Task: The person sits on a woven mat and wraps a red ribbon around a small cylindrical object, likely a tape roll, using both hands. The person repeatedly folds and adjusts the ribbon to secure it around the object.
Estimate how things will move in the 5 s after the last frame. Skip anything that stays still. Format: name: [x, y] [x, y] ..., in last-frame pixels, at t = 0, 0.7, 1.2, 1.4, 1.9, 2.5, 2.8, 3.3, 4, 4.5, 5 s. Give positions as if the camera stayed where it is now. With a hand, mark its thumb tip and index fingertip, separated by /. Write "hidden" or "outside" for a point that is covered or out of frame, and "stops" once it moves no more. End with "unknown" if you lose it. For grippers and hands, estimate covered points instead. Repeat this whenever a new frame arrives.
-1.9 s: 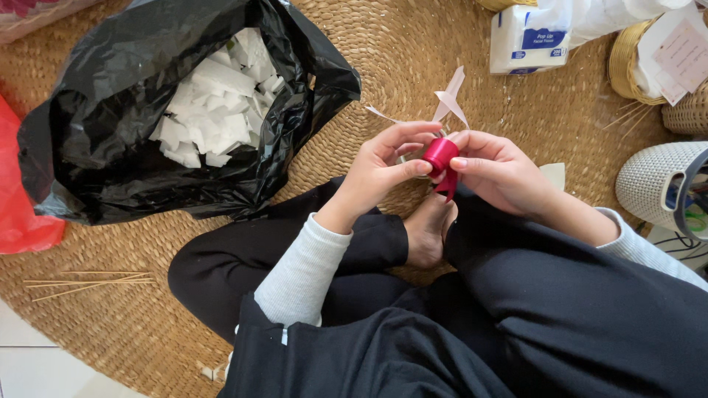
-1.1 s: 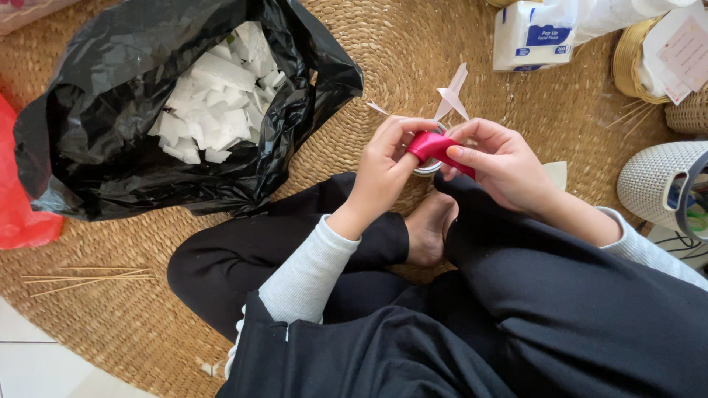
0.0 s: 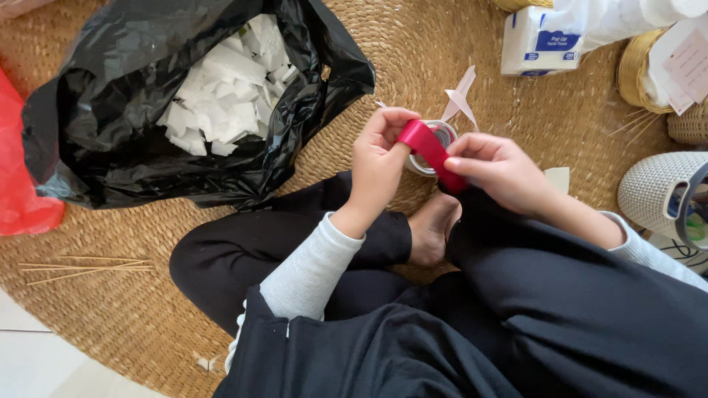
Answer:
red satin ribbon: [428, 147] [435, 145] [428, 146] [430, 147] [434, 146] [440, 153] [449, 137] [451, 133] [423, 135] [428, 139] [439, 147]
left hand: [411, 136]/[415, 115] [432, 149]/[427, 123] [427, 146]/[402, 142] [425, 144]/[409, 140] [422, 144]/[418, 136] [428, 152]/[432, 141] [444, 145]/[444, 126] [450, 144]/[446, 124] [416, 134]/[418, 125] [422, 135]/[423, 127] [441, 149]/[444, 140]
right hand: [449, 168]/[444, 160] [438, 166]/[459, 130] [431, 162]/[439, 153] [438, 165]/[447, 158] [450, 164]/[458, 161] [437, 170]/[455, 155] [453, 153]/[464, 146] [453, 151]/[464, 141] [423, 159]/[427, 150] [439, 152]/[442, 138] [468, 142]/[456, 136]

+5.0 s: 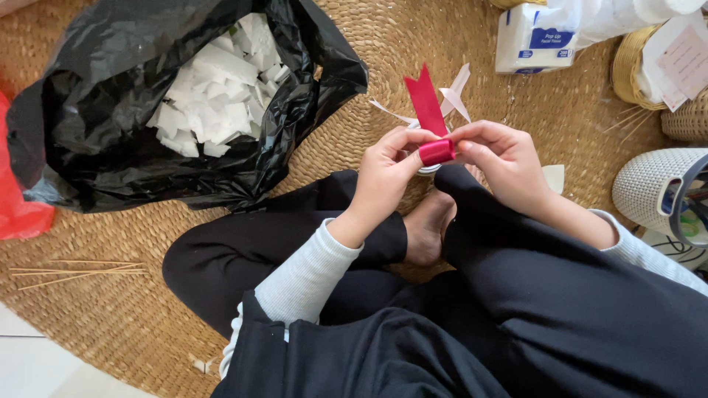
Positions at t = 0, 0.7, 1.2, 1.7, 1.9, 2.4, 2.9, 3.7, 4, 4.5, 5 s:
red satin ribbon: [434, 146] [441, 157] [444, 155] [434, 166] [437, 164] [445, 156] [432, 154] [442, 133] [438, 134] [444, 130] [441, 138]
left hand: [436, 148]/[438, 139] [441, 158]/[427, 136] [427, 163]/[429, 138] [421, 151]/[430, 143] [421, 147]/[426, 139] [430, 156]/[435, 144] [411, 137]/[418, 132] [434, 141]/[422, 128] [434, 141]/[428, 136] [440, 147]/[414, 105] [426, 143]/[441, 111]
right hand: [463, 141]/[451, 135] [456, 149]/[456, 128] [446, 147]/[449, 139] [441, 161]/[440, 156] [444, 159]/[440, 153] [454, 142]/[450, 139] [451, 151]/[444, 155] [448, 145]/[447, 136] [443, 147]/[439, 140] [454, 137]/[448, 133] [449, 145]/[439, 145]

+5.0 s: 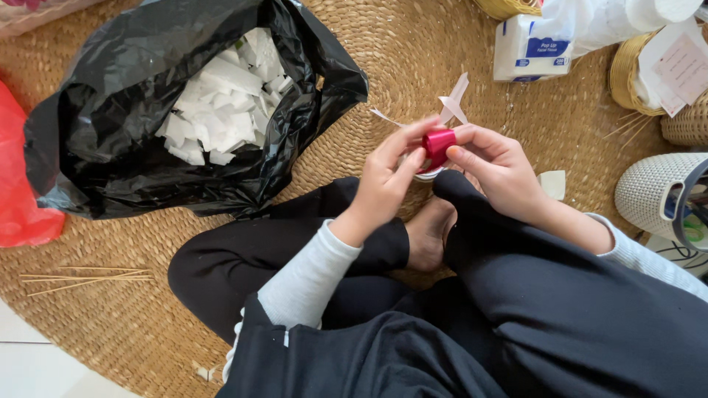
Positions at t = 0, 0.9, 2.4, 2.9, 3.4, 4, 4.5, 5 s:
left hand: [424, 150]/[437, 119] [422, 145]/[433, 131] [430, 154]/[430, 144] [422, 154]/[424, 143] [421, 148]/[429, 141] [422, 152]/[435, 159] [432, 145]/[445, 126] [445, 160]/[441, 126]
right hand: [446, 151]/[436, 152] [437, 159]/[432, 145] [450, 147]/[443, 136] [452, 154]/[453, 130] [445, 160]/[442, 156] [442, 168]/[434, 164] [464, 154]/[456, 152] [464, 159]/[454, 156]

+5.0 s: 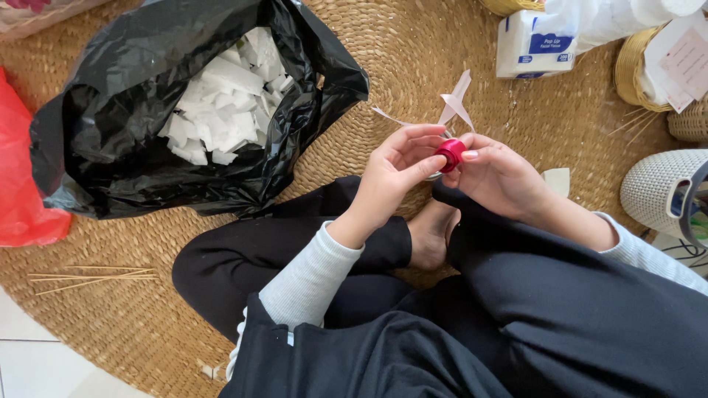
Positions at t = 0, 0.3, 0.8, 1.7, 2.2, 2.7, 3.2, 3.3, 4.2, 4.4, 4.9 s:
red satin ribbon: [449, 154] [439, 159] [432, 154] [422, 154] [441, 143] [475, 117] [500, 105] [516, 96] [525, 117] [527, 120] [519, 143]
left hand: [446, 159]/[442, 124] [435, 159]/[440, 131] [421, 154]/[435, 131] [412, 147]/[430, 126] [406, 142]/[419, 119] [414, 152]/[431, 130] [417, 153]/[428, 130] [424, 151]/[422, 143] [409, 146]/[423, 134] [412, 151]/[424, 138] [408, 145]/[415, 133]
right hand: [466, 157]/[455, 155] [451, 166]/[444, 165] [450, 164]/[448, 137] [433, 185]/[433, 162] [460, 164]/[464, 160] [556, 104]/[547, 98] [633, 81]/[630, 68] [662, 74]/[639, 62] [636, 127]/[626, 127] [637, 131]/[627, 133] [637, 174]/[612, 172]

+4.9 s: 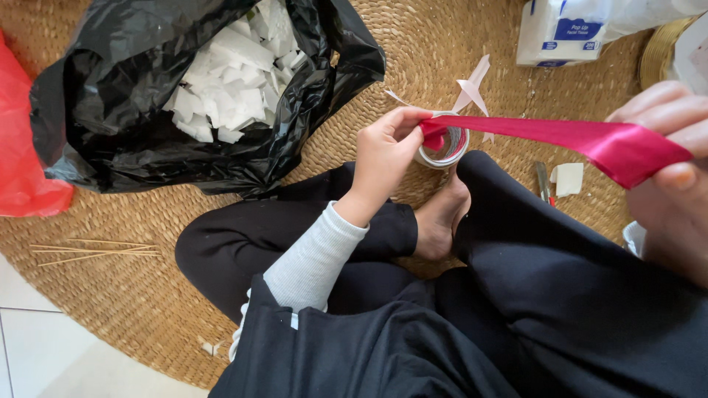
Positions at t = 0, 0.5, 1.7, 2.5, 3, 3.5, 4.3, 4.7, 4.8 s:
red satin ribbon: [548, 132] [494, 164] [422, 155] [510, 116] [514, 103] [510, 113] [441, 168] [413, 158] [410, 154]
left hand: [425, 130]/[433, 117] [394, 102]/[399, 91] [402, 121]/[404, 107] [464, 198]/[469, 186] [440, 177]/[451, 182] [444, 185]/[441, 174] [421, 156]/[427, 152] [401, 113]/[398, 111] [395, 108]/[390, 106]
right hand: [680, 169]/[649, 166] [607, 232]/[581, 223] [478, 164]/[481, 161] [575, 39]/[557, 26] unknown

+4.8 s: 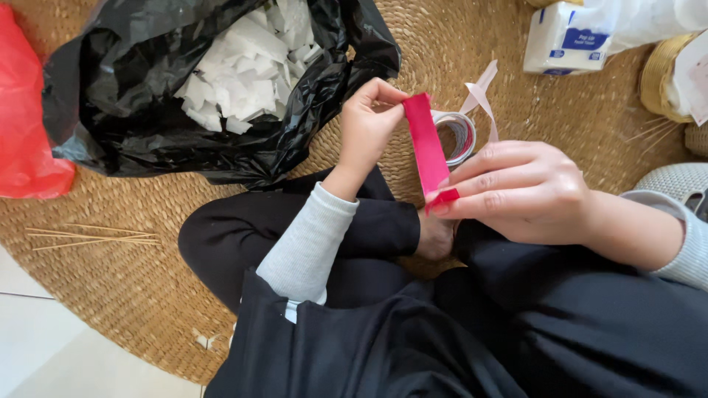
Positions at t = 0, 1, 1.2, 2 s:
red satin ribbon: [428, 149] [420, 131] [444, 129] [459, 170]
left hand: [410, 106]/[406, 103] [403, 90]/[400, 80] [435, 116]/[434, 113] [451, 188]/[454, 163]
right hand: [458, 212]/[438, 211] [448, 187]/[436, 170] [462, 146]/[459, 117] [461, 183]/[456, 175]

